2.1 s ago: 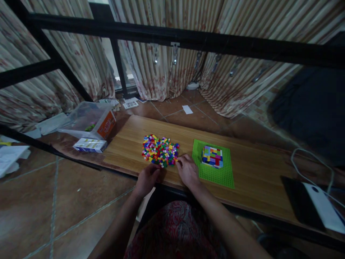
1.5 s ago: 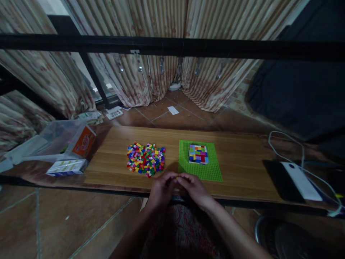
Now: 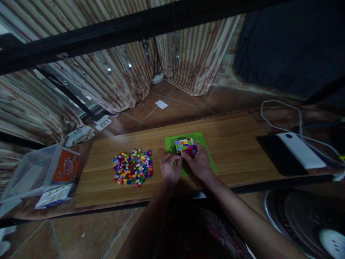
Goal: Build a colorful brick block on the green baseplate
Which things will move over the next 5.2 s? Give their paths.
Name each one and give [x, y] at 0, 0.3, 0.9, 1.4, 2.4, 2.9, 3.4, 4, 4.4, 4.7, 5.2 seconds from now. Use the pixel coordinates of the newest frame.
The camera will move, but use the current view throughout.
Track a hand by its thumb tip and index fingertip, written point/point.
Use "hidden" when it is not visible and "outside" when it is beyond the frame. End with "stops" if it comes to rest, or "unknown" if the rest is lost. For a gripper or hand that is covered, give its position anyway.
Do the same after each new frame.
small light blue brick: hidden hidden hidden hidden hidden hidden hidden hidden [115, 159] [128, 157] [171, 158]
left hand: [180, 158]/[182, 160] [180, 158]/[182, 161] [159, 178]/[161, 175] [129, 195]/[127, 188] [141, 193]/[139, 186] [141, 187]/[143, 181] [134, 186]/[136, 182] [115, 162]/[116, 161] [114, 163]/[115, 161] [126, 161]/[130, 156] [171, 161]/[172, 158]
right hand: [184, 152]/[193, 143] [183, 154]/[192, 143] [197, 155]/[197, 150] [205, 158]/[206, 153] [204, 160]/[205, 157] [204, 160]/[204, 157] [204, 160]/[204, 157] [204, 159]/[204, 157] [204, 157]/[202, 156] stops

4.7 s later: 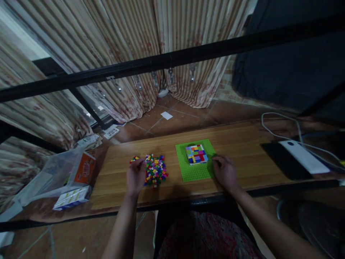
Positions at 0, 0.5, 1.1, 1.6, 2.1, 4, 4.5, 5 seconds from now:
small light blue brick: [146, 160] [184, 161] [189, 157] [190, 157] [190, 157] hidden hidden hidden
left hand: [144, 163]/[147, 159] [185, 164]/[185, 162] [190, 159]/[190, 158] [190, 158]/[190, 159] [191, 157]/[191, 159] [183, 156]/[184, 157] [159, 195]/[160, 193] [157, 188]/[160, 188]

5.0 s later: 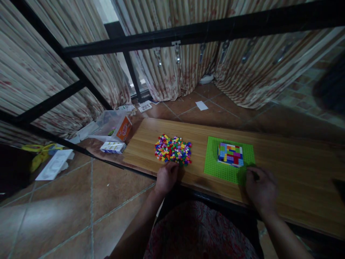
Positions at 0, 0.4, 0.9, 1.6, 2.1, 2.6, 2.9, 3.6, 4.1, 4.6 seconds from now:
small lavender brick: hidden hidden hidden hidden hidden [161, 141] [204, 154] [221, 156] [221, 156] [222, 153]
left hand: [177, 167]/[180, 168] [177, 169]/[179, 170] [177, 169]/[179, 170] [170, 165]/[172, 165] [160, 144]/[161, 143] [166, 141]/[165, 140] [204, 156]/[204, 155] [222, 158]/[224, 161] [222, 158]/[223, 159] [223, 155]/[221, 154]

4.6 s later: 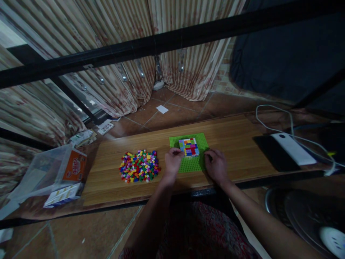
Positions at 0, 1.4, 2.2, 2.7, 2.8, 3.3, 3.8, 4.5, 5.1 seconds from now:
green baseplate with colorful brick block: [189, 152] [189, 152] [189, 158] [188, 162] [187, 162] [181, 162] [165, 165] stops
small dark brick: hidden hidden hidden hidden hidden hidden hidden [160, 172] [165, 160]
left hand: [184, 153]/[182, 153] [106, 174]/[105, 172] [110, 168]/[109, 166] stops
right hand: [207, 156]/[203, 155] [180, 146]/[185, 138] [195, 165]/[188, 143] [189, 152]/[195, 139] [190, 152]/[194, 140] [187, 164]/[184, 146] [158, 164]/[156, 158] [161, 173]/[160, 173] [167, 161]/[165, 161]

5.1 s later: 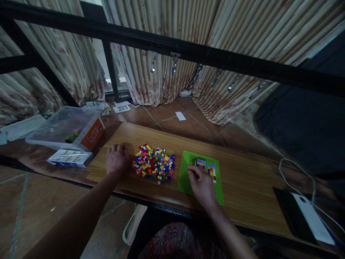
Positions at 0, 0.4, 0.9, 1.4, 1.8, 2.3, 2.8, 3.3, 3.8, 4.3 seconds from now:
small dark brick: [188, 169] [201, 159] [197, 159] [197, 158] [198, 159] [198, 160] [197, 161] [198, 160] hidden hidden
right hand: [191, 172]/[186, 169] [205, 160]/[200, 160] [199, 160]/[196, 160] [198, 160]/[196, 159] [199, 160]/[198, 162] [199, 160]/[198, 162] [199, 161]/[198, 162] [199, 157]/[199, 163] [200, 157]/[198, 158] [172, 185]/[169, 186]

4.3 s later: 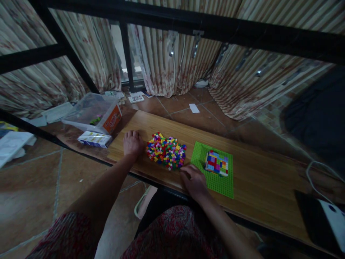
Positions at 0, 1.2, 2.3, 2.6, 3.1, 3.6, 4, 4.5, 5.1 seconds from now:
small purple brick: [181, 170] [214, 151] [212, 152] [214, 150] [213, 149] [213, 149] hidden hidden hidden
right hand: [182, 172]/[178, 172] [218, 152]/[213, 152] [215, 151]/[213, 148] [216, 150]/[213, 148] [215, 150]/[213, 149] [215, 149]/[212, 148] [221, 146]/[218, 145] [189, 148]/[182, 145] [187, 151]/[181, 148]

